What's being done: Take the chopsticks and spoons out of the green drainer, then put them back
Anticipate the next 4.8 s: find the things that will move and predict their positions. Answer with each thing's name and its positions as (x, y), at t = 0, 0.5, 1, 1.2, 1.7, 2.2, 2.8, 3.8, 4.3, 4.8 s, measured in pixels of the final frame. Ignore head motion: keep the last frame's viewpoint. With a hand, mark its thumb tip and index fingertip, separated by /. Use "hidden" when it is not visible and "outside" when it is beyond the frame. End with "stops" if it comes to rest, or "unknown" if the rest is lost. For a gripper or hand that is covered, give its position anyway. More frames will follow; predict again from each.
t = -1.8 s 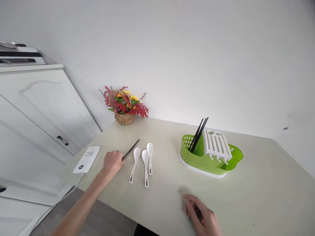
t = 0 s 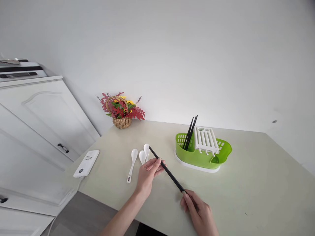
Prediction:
pair of black chopsticks: (167, 170) (171, 117) (187, 131) stops
white ceramic spoon: (132, 165) (132, 165) (132, 165) (132, 165) (132, 165) (128, 160) (161, 173) hidden hidden hidden
white ceramic spoon: (143, 159) (143, 159) (143, 159) (143, 159) (143, 159) (143, 159) (143, 159) (139, 166) (133, 167) (171, 163)
left hand: (161, 160)/(163, 162) (165, 110)/(163, 111) (191, 126)/(186, 127) (191, 127)/(187, 128) (138, 151)/(136, 149) (131, 165)/(128, 172) (167, 175)/(166, 177) (143, 174)/(140, 170) (132, 175)/(131, 173) (160, 174)/(158, 165)
right hand: (186, 195)/(181, 200) (184, 196)/(181, 187) (185, 195)/(180, 188) (186, 195)/(181, 188) (185, 198)/(181, 191) (182, 199)/(181, 195) (175, 169)/(172, 167) (188, 152)/(183, 150) (182, 158)/(177, 150) (183, 153)/(182, 157)

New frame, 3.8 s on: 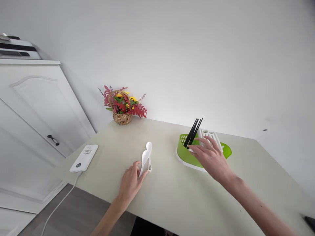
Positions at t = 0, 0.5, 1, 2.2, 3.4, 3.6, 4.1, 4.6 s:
white ceramic spoon: (144, 163) (141, 162) (187, 156) (187, 147) hidden hidden hidden hidden
white ceramic spoon: (150, 155) (150, 155) (150, 155) (145, 161) (189, 132) (182, 133) (180, 138) (186, 140)
left hand: (146, 171)/(142, 166) (138, 171)/(136, 169) (169, 171)/(166, 161) (143, 169)/(142, 167) (141, 178)/(141, 176) (140, 180)/(141, 180) (140, 181)/(142, 183) (141, 181)/(142, 183)
right hand: (194, 151)/(188, 149) (192, 156)/(187, 148) (200, 150)/(195, 155) (187, 147)/(186, 142) (195, 125)/(196, 128) (185, 131)/(187, 136) (182, 141)/(182, 144) (187, 144)/(189, 135)

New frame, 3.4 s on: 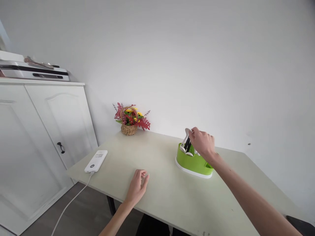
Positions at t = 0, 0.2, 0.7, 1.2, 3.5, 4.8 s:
white ceramic spoon: (186, 137) (181, 139) (180, 144) (185, 144) hidden hidden
left hand: (149, 175)/(148, 175) (148, 176)/(148, 178) (147, 177)/(148, 180) stops
right hand: (190, 131)/(191, 135) (183, 137)/(185, 142) (182, 146)/(182, 149) (185, 147)/(187, 141) (180, 145)/(181, 142) (191, 145)/(192, 139)

